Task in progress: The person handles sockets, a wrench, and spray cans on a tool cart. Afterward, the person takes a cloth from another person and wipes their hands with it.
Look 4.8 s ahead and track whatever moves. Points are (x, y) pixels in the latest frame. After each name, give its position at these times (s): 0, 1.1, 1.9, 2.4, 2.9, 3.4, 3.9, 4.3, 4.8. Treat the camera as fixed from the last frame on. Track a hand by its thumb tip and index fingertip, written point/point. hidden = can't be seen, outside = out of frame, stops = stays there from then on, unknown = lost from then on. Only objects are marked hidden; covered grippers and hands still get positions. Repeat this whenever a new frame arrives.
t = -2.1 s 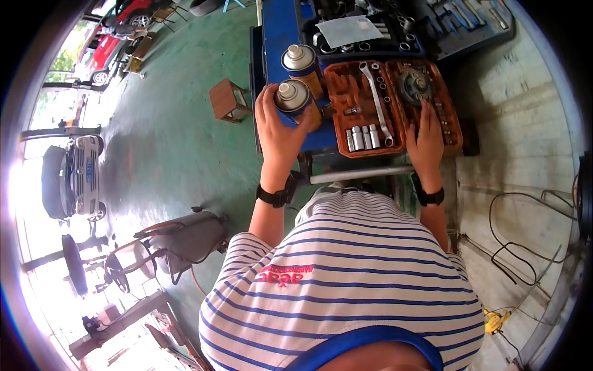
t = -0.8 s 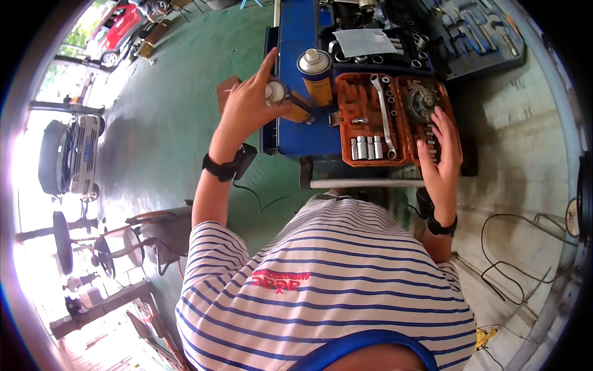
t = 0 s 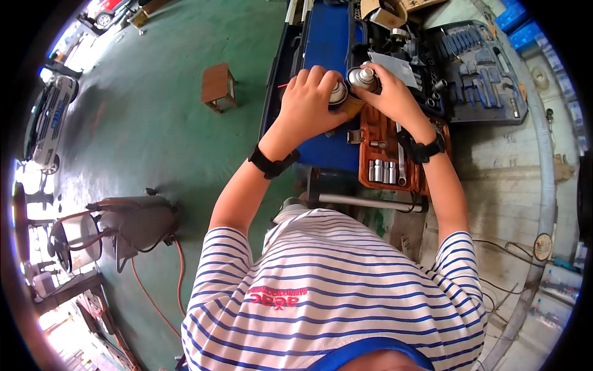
blue and yellow spray can with red straw: (341, 97) (352, 89) (355, 84) stops
blue and yellow spray can without straw: (361, 82) (348, 133) stops
left hand: (337, 111)/(337, 79) (365, 87)/(378, 42) (300, 102)/(302, 100) (247, 144)/(248, 141) (266, 138)/(268, 134) (300, 137)/(302, 134) (297, 143)/(299, 137) (328, 156)/(324, 131) (228, 139)/(222, 142)
right hand: (355, 88)/(363, 66) (353, 138)/(353, 107) (371, 116)/(375, 82) (442, 88)/(449, 79) (436, 86)/(435, 78) (444, 83)/(444, 77) (442, 88)/(441, 74) (388, 151)/(386, 137) (372, 164)/(376, 163)

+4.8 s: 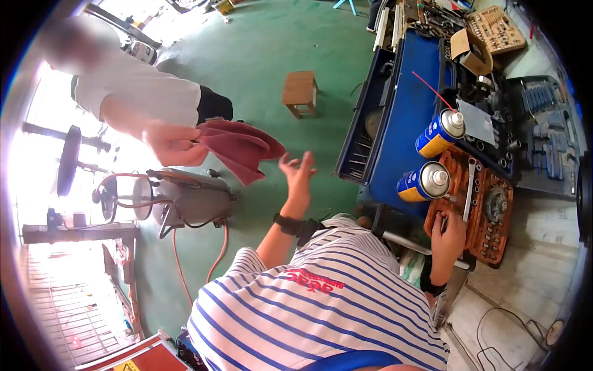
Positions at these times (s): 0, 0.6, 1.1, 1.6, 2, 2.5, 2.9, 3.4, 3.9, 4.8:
dark red cloth: (239, 147) (312, 173) (389, 240) (416, 262) (423, 265) (443, 289) (425, 253) (417, 246) (442, 262) (440, 264)
left hand: (311, 155)/(304, 155) (315, 167)/(305, 152) (397, 242)/(404, 227) (402, 233)/(404, 221) (397, 249)/(407, 245) (418, 260)/(425, 247) (405, 250)/(411, 238) (409, 244)/(412, 238) (432, 254)/(437, 249) (407, 253)/(413, 249)
right hand: (439, 215)/(443, 215) (446, 222)/(449, 217) (399, 239)/(405, 221) (443, 261)/(448, 249) (451, 271)/(454, 264) (476, 290)/(481, 285) (439, 261)/(443, 255) (416, 249)/(422, 241) (446, 263)/(452, 250) (460, 275)/(464, 271)

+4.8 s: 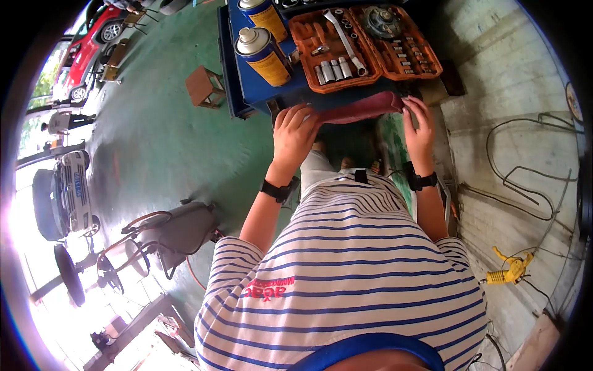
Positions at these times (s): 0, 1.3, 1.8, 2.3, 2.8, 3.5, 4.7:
dark red cloth: (359, 109) (358, 112) (363, 115) (362, 123) (346, 113) (343, 111) (317, 119)
left hand: (317, 125)/(316, 115) (315, 131)/(318, 113) (313, 121)/(315, 113) (298, 118)/(297, 112) (330, 122)/(327, 107) (340, 124)/(328, 116) (305, 132)/(307, 109)
right hand: (404, 109)/(404, 101) (391, 118)/(390, 117) (407, 112)/(403, 108) (430, 101)/(423, 94) (364, 118)/(362, 99) (344, 117)/(346, 104) (329, 122)/(320, 106)

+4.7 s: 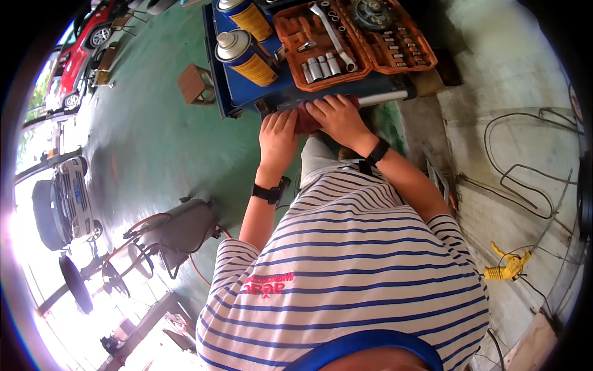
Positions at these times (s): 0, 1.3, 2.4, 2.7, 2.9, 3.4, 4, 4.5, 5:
dark red cloth: (307, 118) (349, 127) (332, 114) (331, 110) (331, 108) (330, 112) (322, 112) (326, 111) (329, 107)
left hand: (295, 131)/(296, 108) (337, 130)/(350, 114) (329, 126)/(311, 105) (326, 118)/(311, 105) (330, 118)/(313, 116) (316, 122)/(318, 101) (313, 113)/(305, 88) (321, 123)/(317, 104) (323, 126)/(316, 103)
right hand: (319, 119)/(309, 104) (366, 142)/(361, 123) (349, 112)/(349, 97) (341, 116)/(336, 93) (340, 115)/(338, 99) (338, 114)/(333, 97) (329, 116)/(324, 87) (333, 120)/(325, 102) (336, 121)/(327, 105)

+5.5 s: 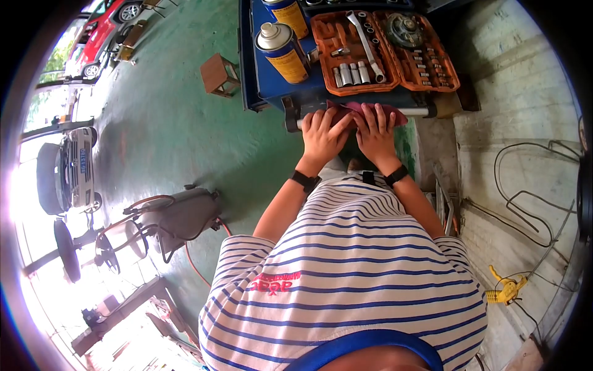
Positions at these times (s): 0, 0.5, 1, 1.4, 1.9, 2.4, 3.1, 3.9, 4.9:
dark red cloth: (352, 114) (352, 115) (351, 114) (351, 115) (351, 114) (352, 117) (356, 117) (373, 117) (375, 113)
left hand: (344, 132)/(352, 113) (345, 131)/(351, 114) (344, 130)/(351, 114) (343, 130)/(350, 116) (337, 134)/(349, 117) (329, 138)/(338, 118) (341, 125)/(343, 107) (371, 128)/(375, 110) (354, 134)/(368, 113)
right hand: (358, 130)/(350, 111) (359, 130)/(350, 112) (358, 129)/(350, 112) (358, 128)/(350, 112) (360, 130)/(350, 113) (379, 135)/(367, 118) (371, 121)/(362, 104) (429, 107)/(405, 88) (431, 121)/(428, 115)

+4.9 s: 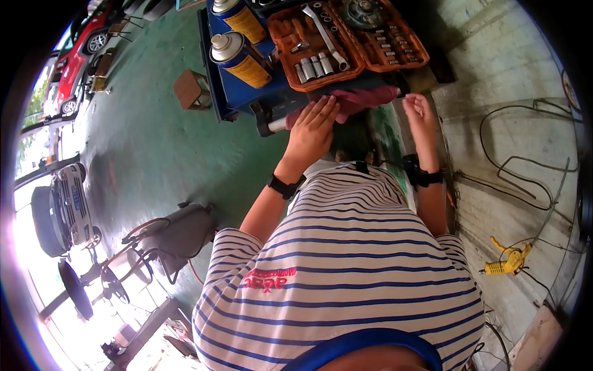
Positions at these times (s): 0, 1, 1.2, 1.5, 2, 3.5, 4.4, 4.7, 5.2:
dark red cloth: (345, 102) (325, 108) (335, 109) (329, 107) (340, 109) (325, 106) (322, 107) (338, 110) (325, 109)
right hand: (405, 99)/(401, 94) (331, 108)/(333, 103) (345, 96)/(348, 92) (333, 115)/(335, 108) (341, 90)/(346, 88) (333, 99)/(334, 97) (330, 104)/(329, 97) (345, 90)/(347, 84) (329, 106)/(325, 93)

